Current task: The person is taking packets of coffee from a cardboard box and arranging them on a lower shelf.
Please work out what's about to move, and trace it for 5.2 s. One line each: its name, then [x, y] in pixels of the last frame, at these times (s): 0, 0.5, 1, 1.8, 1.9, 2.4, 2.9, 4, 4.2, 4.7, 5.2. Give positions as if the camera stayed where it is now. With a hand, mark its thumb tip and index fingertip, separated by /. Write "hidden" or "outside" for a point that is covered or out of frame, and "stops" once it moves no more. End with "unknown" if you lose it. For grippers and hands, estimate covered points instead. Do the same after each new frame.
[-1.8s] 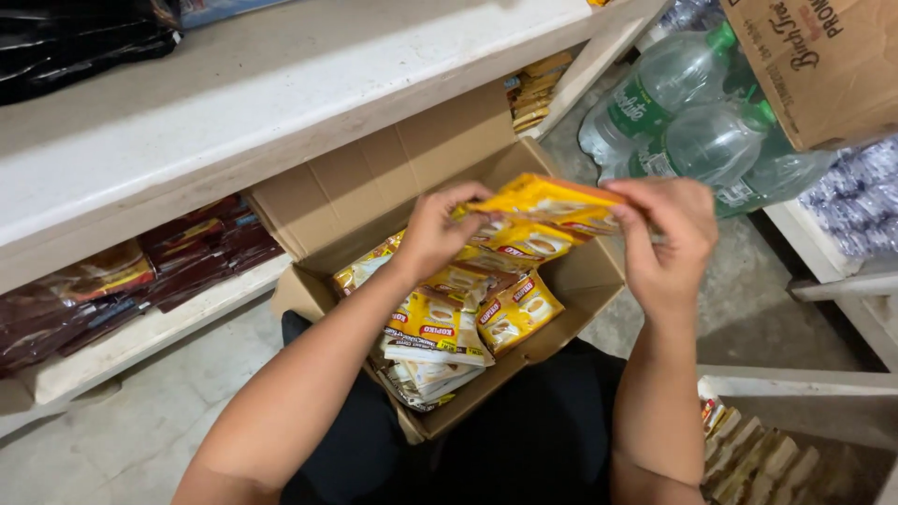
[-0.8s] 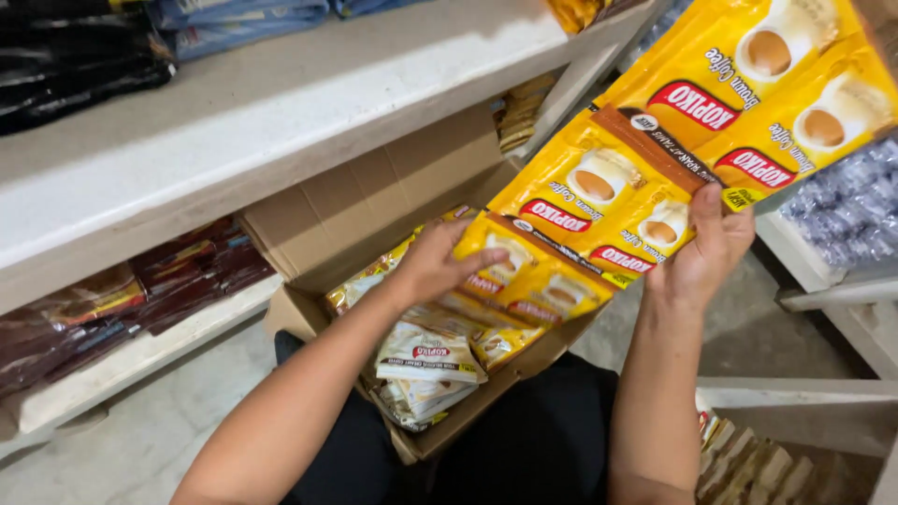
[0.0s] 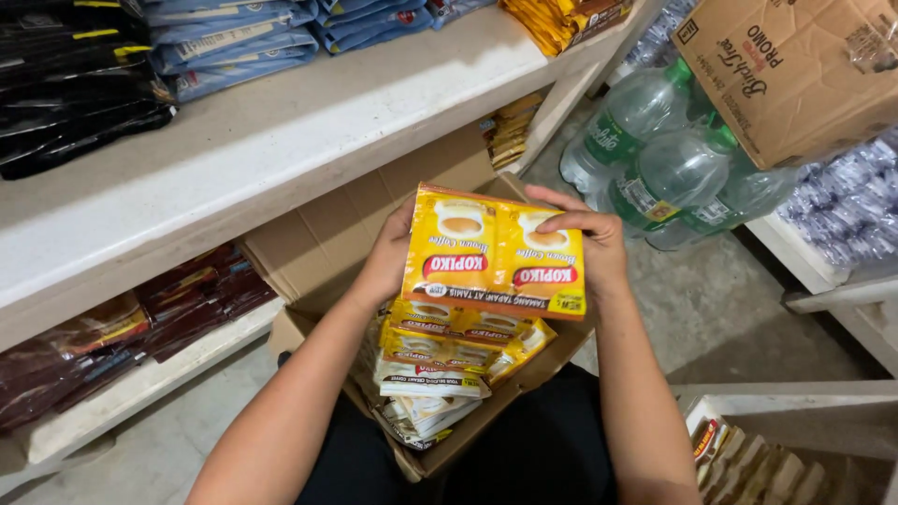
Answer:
yellow Kopiko coffee sachet strips: [491, 267] [500, 255] [464, 251] [494, 249] [500, 243] [483, 246] [507, 241] [460, 280] [454, 280] [496, 236] [476, 235]
left hand: [439, 224]/[445, 202] [464, 249]/[440, 189] [436, 216]/[408, 186] [457, 247]/[424, 173] [465, 233]/[427, 176] [450, 205]/[429, 187] [472, 248]/[445, 194] [420, 226]/[429, 242] [417, 224]/[425, 240] [444, 248]/[435, 219] [440, 223]/[436, 231]
right hand: [546, 234]/[544, 225] [557, 213]/[554, 213] [542, 284]/[514, 218] [542, 244]/[556, 205] [550, 239]/[568, 195] [536, 238]/[537, 212] [522, 231]/[565, 197] [532, 306]/[526, 235] [512, 314]/[510, 231] [538, 254]/[587, 189] [538, 234]/[557, 186]

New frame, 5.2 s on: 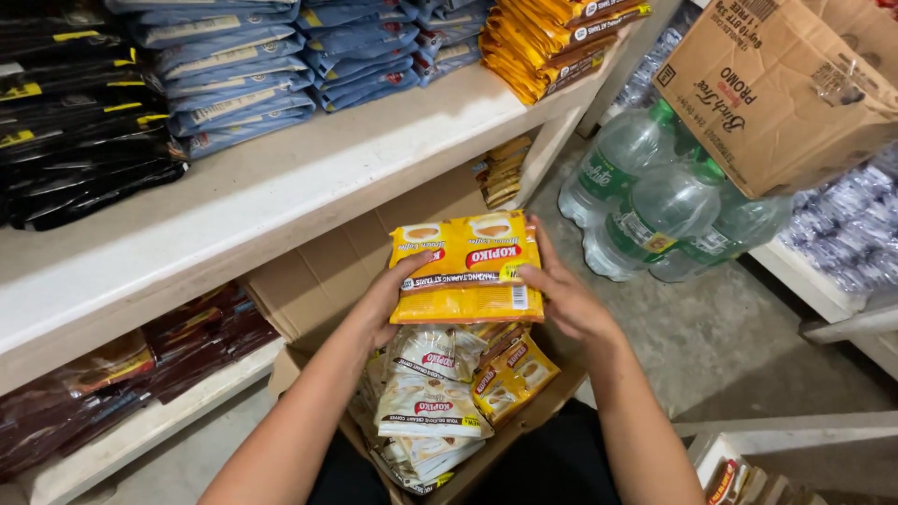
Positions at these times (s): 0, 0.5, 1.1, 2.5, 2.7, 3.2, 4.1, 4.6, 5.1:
yellow Kopiko coffee sachet strips: [466, 267] [469, 251] [488, 243] [457, 260] [464, 265] [467, 257] [510, 197] [478, 98] [475, 85]
left hand: [431, 257]/[429, 265] [442, 266]/[430, 259] [484, 292]/[387, 210] [422, 257]/[451, 264] [436, 260]/[444, 265] [429, 260]/[439, 265] [435, 188]/[405, 176] [454, 130]/[383, 119] [463, 104]/[375, 82]
right hand: [523, 264]/[540, 218] [511, 280]/[538, 212] [533, 252]/[521, 237] [487, 257]/[484, 224] [503, 253]/[490, 228] [510, 249]/[503, 235] [554, 184]/[538, 184] [556, 97]/[543, 103] [541, 83]/[548, 100]

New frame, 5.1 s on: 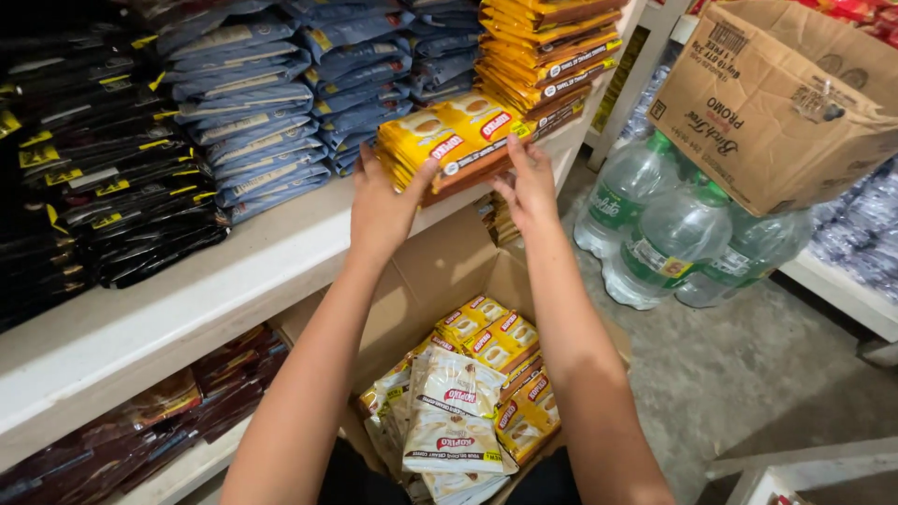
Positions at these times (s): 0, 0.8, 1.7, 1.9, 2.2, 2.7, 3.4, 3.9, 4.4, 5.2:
yellow Kopiko coffee sachet strips: [452, 140] [457, 127] [448, 126] [440, 125] [443, 127] [428, 170] stops
yellow Kopiko coffee sachet strips: [488, 334] [488, 334] [488, 334] [488, 334] [488, 334] [488, 334] [488, 334] [488, 334] [425, 340] [437, 321]
left hand: [439, 159]/[367, 150] [443, 147]/[390, 122] [436, 159]/[387, 130] [426, 157]/[390, 127] [438, 171]/[431, 132] [471, 277]/[473, 250] [430, 323]/[436, 310] [422, 318]/[429, 303] [431, 315]/[440, 305] [442, 318]/[448, 305]
right hand: [514, 130]/[527, 142] [500, 150]/[534, 118] [491, 170]/[509, 122] [486, 172]/[495, 123] [491, 173]/[490, 124] [519, 242]/[510, 232] [480, 381]/[474, 361] [508, 408]/[496, 396] [519, 366]/[531, 351] [511, 330]/[522, 326]

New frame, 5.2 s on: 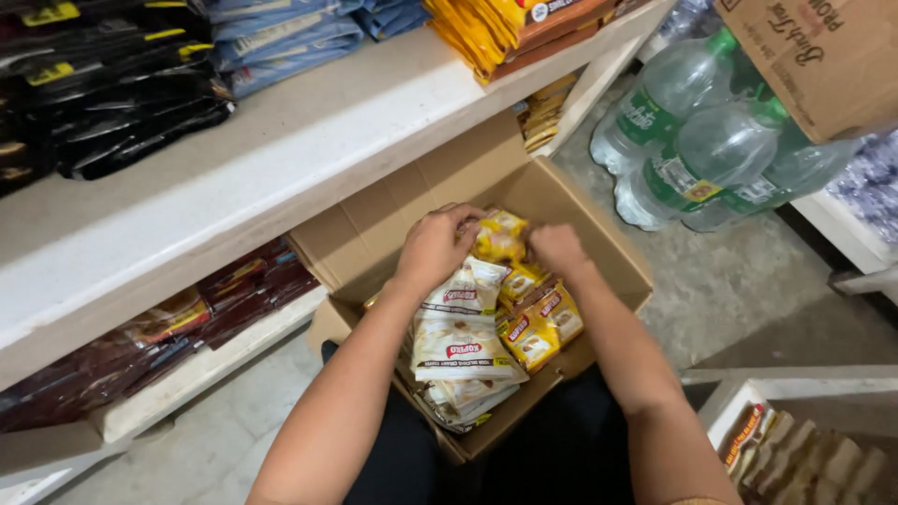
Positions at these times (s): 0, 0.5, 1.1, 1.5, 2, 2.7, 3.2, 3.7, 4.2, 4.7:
yellow Kopiko coffee sachet strips: [498, 238] [553, 222] [515, 246] [494, 231] [502, 236] [541, 208] [510, 206] [539, 196] [595, 173] [587, 198]
left hand: [473, 234]/[480, 220] [499, 285]/[494, 220] [443, 211]/[457, 195] [448, 197]/[468, 188] [457, 209]/[479, 202] [499, 241]/[459, 175] [453, 190]/[462, 185] [518, 239]/[499, 204] [509, 255]/[511, 236] [511, 231]/[511, 221]
right hand: [528, 254]/[539, 251] [604, 190]/[588, 179] [612, 263]/[598, 226] [556, 230]/[549, 209] [546, 218]/[548, 201] [597, 186]/[589, 184] [582, 254]/[578, 211] [584, 202]/[592, 178] [712, 183]/[691, 154] [634, 182]/[680, 135]

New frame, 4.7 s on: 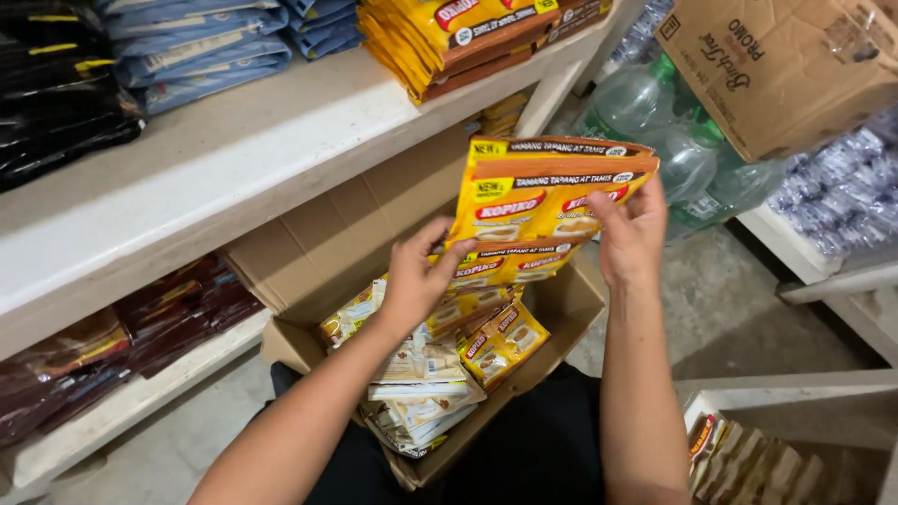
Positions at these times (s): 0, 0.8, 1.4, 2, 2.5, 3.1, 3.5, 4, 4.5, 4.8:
yellow Kopiko coffee sachet strips: [540, 210] [540, 225] [571, 220] [490, 249] [507, 207] [539, 195] [524, 230] [483, 256] [477, 256] [513, 237]
left hand: [469, 243]/[470, 234] [502, 278]/[460, 198] [499, 272]/[494, 251] [429, 209]/[416, 196] [459, 220]/[404, 171] [476, 264]/[465, 257] [465, 234]/[466, 245] [434, 222]/[437, 241] [427, 223]/[437, 224] [456, 250]/[450, 215]
right hand: [586, 194]/[627, 151] [624, 211]/[662, 209] [646, 176]/[672, 180] [578, 279]/[550, 223] [544, 220]/[554, 196] [554, 219]/[589, 182] [554, 221]/[590, 184] [550, 277]/[545, 221] [523, 251]/[539, 204] [550, 230]/[601, 177]

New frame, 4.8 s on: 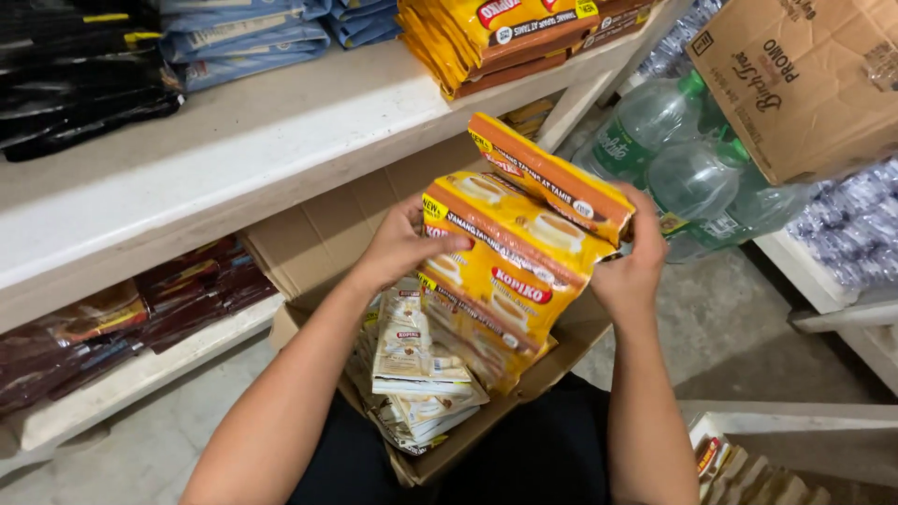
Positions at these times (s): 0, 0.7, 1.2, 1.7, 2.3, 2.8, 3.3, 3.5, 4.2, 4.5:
yellow Kopiko coffee sachet strips: [522, 241] [482, 254] [500, 234] [529, 237] [555, 230] [514, 251] [509, 238] [506, 240] [509, 232] [518, 226]
left hand: [465, 250]/[460, 215] [448, 191]/[434, 180] [477, 239]/[449, 204] [462, 241]/[465, 218] [478, 268]/[474, 277] [444, 237]/[453, 237] [477, 232]/[428, 188] [469, 212]/[442, 202] [476, 242]/[432, 205] [489, 266]/[431, 181]
right hand: [560, 237]/[614, 188] [560, 257]/[561, 204] [538, 240]/[558, 211] [567, 212]/[581, 200] [600, 194]/[634, 187] [540, 251]/[617, 180] [549, 249]/[585, 196] [592, 213]/[577, 189] [564, 233]/[589, 178] [553, 275]/[555, 218]

